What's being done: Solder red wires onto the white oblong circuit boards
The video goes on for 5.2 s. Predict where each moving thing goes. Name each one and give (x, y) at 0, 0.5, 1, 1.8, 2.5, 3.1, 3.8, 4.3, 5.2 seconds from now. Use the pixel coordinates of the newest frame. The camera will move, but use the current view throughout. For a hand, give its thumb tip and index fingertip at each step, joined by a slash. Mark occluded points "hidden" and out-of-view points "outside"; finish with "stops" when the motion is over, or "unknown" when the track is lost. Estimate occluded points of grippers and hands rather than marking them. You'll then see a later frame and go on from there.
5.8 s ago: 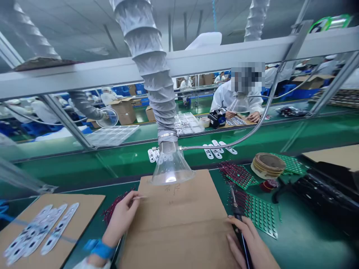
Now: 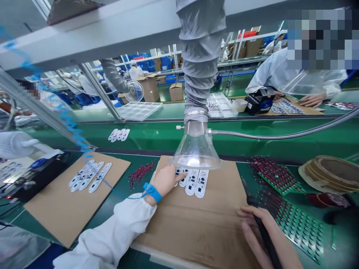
black soldering iron: (255, 211) (236, 192) (235, 194) (236, 206) (243, 212) (237, 202) (258, 214) (252, 215) (249, 213)
thin solder wire: hidden (116, 230) hidden hidden (189, 235) (156, 211) (168, 211) stops
white oblong circuit board: (100, 177) (100, 177) (138, 168) (181, 187) stops
white oblong circuit board: (178, 175) (189, 188) stops
left hand: (185, 173)/(179, 166) (128, 173)/(123, 174) (139, 174)/(133, 177) (183, 190)/(177, 190) (221, 210)/(216, 216) (179, 181)/(180, 184) (188, 182)/(183, 189) (191, 183)/(190, 187) (190, 181)/(188, 185)
right hand: (248, 222)/(241, 211) (223, 204)/(222, 192) (225, 203)/(224, 191) (224, 207)/(222, 198) (234, 210)/(231, 219) (229, 207)/(224, 199) (262, 209)/(259, 214) (251, 207)/(250, 211) (247, 206)/(246, 210)

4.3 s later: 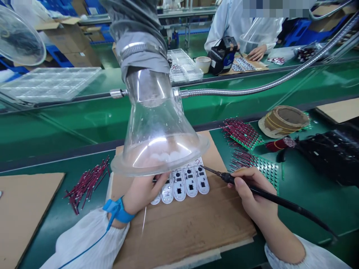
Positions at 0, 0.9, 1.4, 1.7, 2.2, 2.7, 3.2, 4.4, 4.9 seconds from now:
black soldering iron: (236, 181) (232, 180) (231, 179) (237, 175) (224, 178) (226, 177) (220, 179) stops
left hand: (167, 169)/(166, 175) (165, 167)/(164, 172) (164, 167)/(159, 175) (158, 164)/(156, 169) (161, 165)/(164, 163) (159, 165)/(162, 164) (161, 165)/(162, 167) (167, 165)/(165, 166) (169, 155)/(168, 160)
right hand: (233, 174)/(232, 177) (231, 175)/(229, 177) (230, 176)/(228, 177) (238, 169)/(235, 173) (223, 172)/(221, 175) (227, 172)/(224, 176) (218, 176)/(216, 176) (214, 174)/(214, 177) (214, 172)/(214, 177)

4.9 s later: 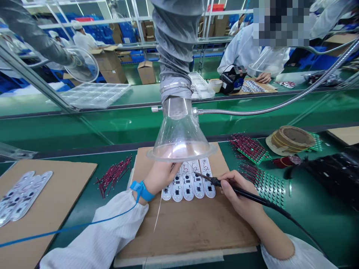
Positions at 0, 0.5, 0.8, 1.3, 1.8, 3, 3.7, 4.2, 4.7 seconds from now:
black soldering iron: (224, 185) (224, 185) (224, 185) (225, 184) (224, 184) (225, 174) (217, 182) (218, 181) (213, 182)
thin solder wire: (159, 211) (161, 211) (159, 211) (159, 211) (160, 211) (148, 207) stops
left hand: (182, 159)/(180, 165) (183, 161)/(181, 167) (176, 159)/(175, 167) (177, 159)/(179, 161) (177, 159)/(179, 163) (165, 168)/(164, 172) (170, 171)/(167, 175) (167, 169)/(162, 177) (168, 170)/(163, 177)
right hand: (220, 179)/(220, 184) (220, 179)/(220, 184) (219, 179)/(220, 184) (222, 178)/(221, 182) (221, 178)/(220, 183) (226, 165)/(224, 174) (216, 175)/(214, 178) (219, 174)/(216, 178) (210, 176)/(209, 180)

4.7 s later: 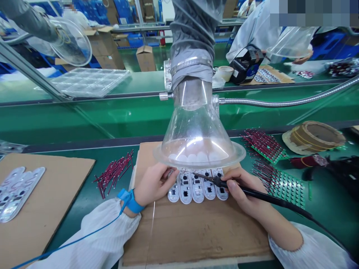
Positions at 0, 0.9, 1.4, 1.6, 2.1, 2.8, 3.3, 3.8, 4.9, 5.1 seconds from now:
black soldering iron: (228, 185) (219, 185) (220, 185) (216, 187) (212, 186) (204, 182) (202, 184) (199, 183) (222, 199) (257, 215)
thin solder wire: (154, 212) (147, 213) (147, 214) (147, 214) (146, 216) (141, 215) (142, 216) (141, 215) (157, 230) (161, 234)
left hand: (175, 169)/(170, 177) (169, 169)/(167, 176) (167, 169)/(166, 175) (167, 169)/(165, 175) (168, 171)/(167, 176) (161, 168)/(160, 171) (163, 171)/(162, 174) (160, 169)/(159, 173) (206, 205)/(204, 210) (182, 192)/(181, 198)
right hand: (224, 179)/(223, 182) (217, 181)/(214, 182) (219, 182)/(216, 182) (215, 183)/(213, 183) (211, 183)/(209, 184) (204, 178)/(203, 180) (198, 181)/(201, 182) (197, 180)/(197, 181) (213, 196)/(217, 202) (248, 215)/(248, 218)

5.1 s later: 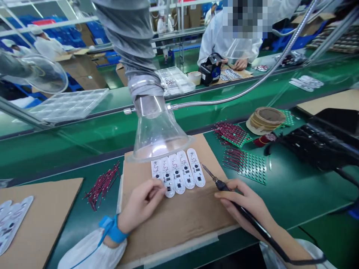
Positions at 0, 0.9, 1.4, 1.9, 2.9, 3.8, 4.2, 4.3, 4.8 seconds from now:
black soldering iron: (227, 191) (239, 197) (237, 196) (236, 196) (230, 197) (224, 197) (221, 197) (222, 197) (219, 198)
thin solder wire: (148, 224) (150, 218) (150, 218) (150, 219) (145, 220) (145, 220) (145, 221) (145, 221) (138, 224)
left hand: (164, 186)/(164, 191) (168, 177)/(167, 182) (169, 176)/(168, 182) (170, 176)/(169, 183) (164, 177)/(163, 182) (165, 178)/(164, 183) (165, 178)/(164, 184) (165, 178)/(165, 183) (158, 179)/(158, 184)
right hand: (220, 192)/(221, 195) (237, 192)/(235, 193) (235, 193)/(234, 192) (234, 195)/(232, 193) (227, 192)/(225, 193) (222, 194)/(221, 194) (220, 194)/(218, 194) stops

